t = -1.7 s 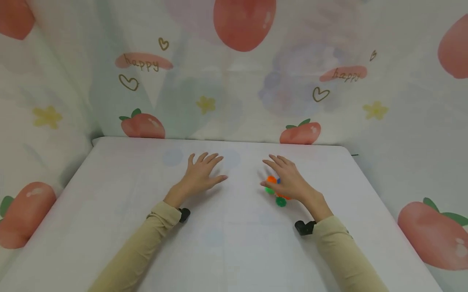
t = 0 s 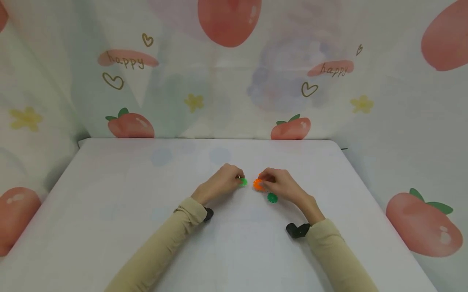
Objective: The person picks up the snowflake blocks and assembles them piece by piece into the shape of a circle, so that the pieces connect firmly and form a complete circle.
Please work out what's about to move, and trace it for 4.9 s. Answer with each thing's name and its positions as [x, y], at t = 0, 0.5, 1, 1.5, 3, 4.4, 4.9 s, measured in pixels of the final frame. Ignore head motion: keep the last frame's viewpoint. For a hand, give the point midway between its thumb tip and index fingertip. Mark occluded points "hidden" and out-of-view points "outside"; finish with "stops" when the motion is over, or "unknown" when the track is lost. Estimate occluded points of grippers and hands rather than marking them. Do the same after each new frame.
light green snowflake block: [244, 182] [223, 175] [217, 176] [217, 179] [208, 184] [211, 188] [211, 191]
orange snowflake block: [258, 185] [234, 175] [225, 176] [223, 180] [211, 176] [215, 179] [216, 183]
orange snowflake block: [263, 176] [263, 176] [263, 176] [263, 176] [262, 175] [226, 175] [222, 179]
left hand: [251, 181] [233, 176] [225, 176] [224, 180] [219, 178] [222, 181] [222, 183]
right hand: [268, 182] [244, 173] [234, 173] [231, 176] [269, 173] [236, 174] [231, 178]

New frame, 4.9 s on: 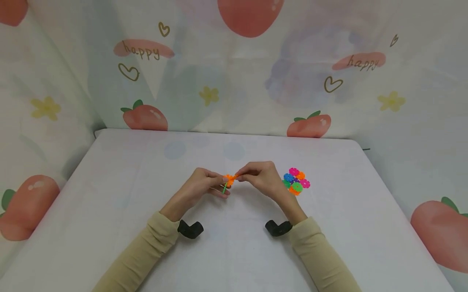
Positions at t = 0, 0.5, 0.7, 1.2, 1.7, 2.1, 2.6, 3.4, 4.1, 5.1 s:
orange snowflake block: [229, 180] [229, 186] [227, 188] [222, 185] [220, 182] [220, 183] [220, 183] [222, 182] [223, 188] [223, 190]
orange snowflake block: [236, 177] [232, 177] [232, 177] [225, 176] [223, 174] [223, 174] [225, 173] [226, 173] [230, 179] [228, 183]
green snowflake block: [287, 184] [287, 184] [287, 184] [287, 184] [287, 184] [286, 183] [281, 179] [249, 170] [236, 172] [234, 175]
right hand: [245, 176] [241, 175] [240, 176] [260, 169] [287, 174] [292, 182] [290, 178] [256, 168] [243, 170] [240, 171]

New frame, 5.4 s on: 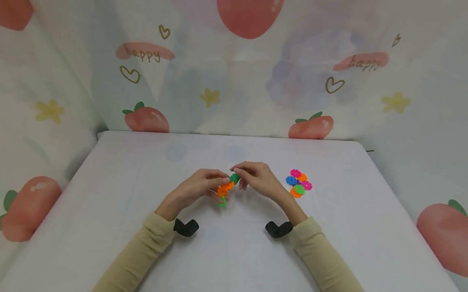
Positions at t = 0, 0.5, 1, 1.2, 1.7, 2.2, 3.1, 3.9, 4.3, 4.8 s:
light green snowflake block: [223, 202] [223, 205] [220, 200] [221, 200] [221, 199] [223, 199] [227, 202] [228, 206] [229, 206] [240, 208]
orange snowflake block: [222, 192] [220, 195] [218, 192] [219, 191] [219, 190] [220, 190] [222, 193] [224, 197] [225, 196] [233, 203]
green snowflake block: [235, 178] [233, 181] [229, 177] [228, 176] [226, 173] [227, 174] [228, 177] [231, 182] [232, 180] [232, 187]
blue snowflake block: [291, 180] [291, 180] [291, 180] [291, 180] [291, 180] [289, 182] [245, 174] [235, 179] stops
right hand: [242, 172] [241, 174] [264, 173] [280, 177] [298, 178] [297, 180] [254, 173] [247, 178] [247, 176] [252, 173]

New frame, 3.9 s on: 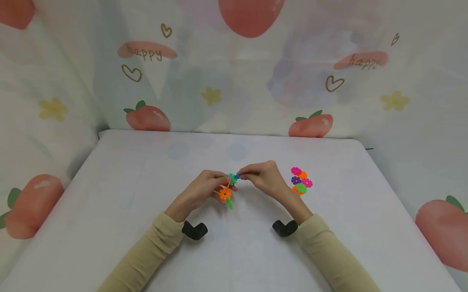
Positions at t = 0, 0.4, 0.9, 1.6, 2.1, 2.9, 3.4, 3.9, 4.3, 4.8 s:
light green snowflake block: [230, 204] [231, 203] [242, 206] [237, 205] [236, 205] [235, 206] stops
orange snowflake block: [225, 195] [226, 193] [234, 200] [230, 198] [229, 199] [227, 199] stops
green snowflake block: [232, 179] [233, 177] [233, 184] [227, 185] [225, 186] [225, 184] [226, 185] stops
white snowflake block: [284, 187] [284, 187] [284, 187] [284, 187] [284, 188] [258, 173] [238, 169] [236, 171] [237, 172] [233, 173]
right hand: [248, 175] [248, 173] [253, 171] [293, 184] [291, 188] [264, 173] [247, 168] [244, 168] [244, 169] [241, 170]

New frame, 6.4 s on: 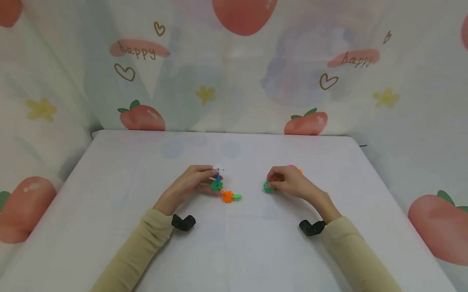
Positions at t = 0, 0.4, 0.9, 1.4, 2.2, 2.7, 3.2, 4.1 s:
light green snowflake block: [237, 197] [237, 198] [233, 204] stops
orange snowflake block: [228, 196] [229, 197] [224, 202] [223, 203] stops
blue snowflake block: [218, 177] [218, 177] [217, 179] [218, 179] [219, 181] [219, 184] [217, 185] [214, 186]
white snowflake block: [219, 170] [218, 169] [217, 171] [220, 173] [221, 174] [221, 177] [219, 178] [217, 181]
green snowflake block: [268, 187] [245, 172] [229, 168] [228, 169] [226, 170] [227, 171] [224, 171] [221, 171]
right hand: [276, 186] [255, 171] [240, 167] [239, 167] [238, 170] [241, 168] [273, 165] [300, 169]

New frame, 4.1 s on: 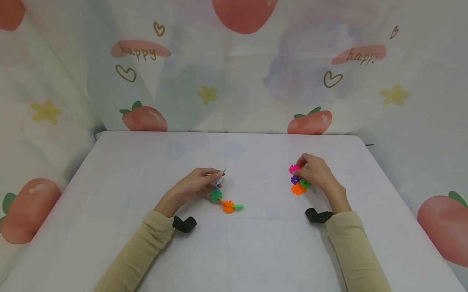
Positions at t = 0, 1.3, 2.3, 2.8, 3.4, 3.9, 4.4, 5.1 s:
light green snowflake block: [238, 208] [238, 209] [237, 209] [239, 210] [239, 213] [239, 214] [242, 212] [242, 197]
orange snowflake block: [228, 207] [228, 208] [228, 208] [229, 210] [230, 213] [229, 214] [232, 213] [234, 199]
pink snowflake block: [295, 170] [245, 168] [228, 166] [226, 170] [227, 172] [227, 173] [225, 173] [215, 164]
right hand: [304, 169] [253, 167] [238, 164] [236, 167] [236, 169] [236, 170] [234, 171] [246, 164]

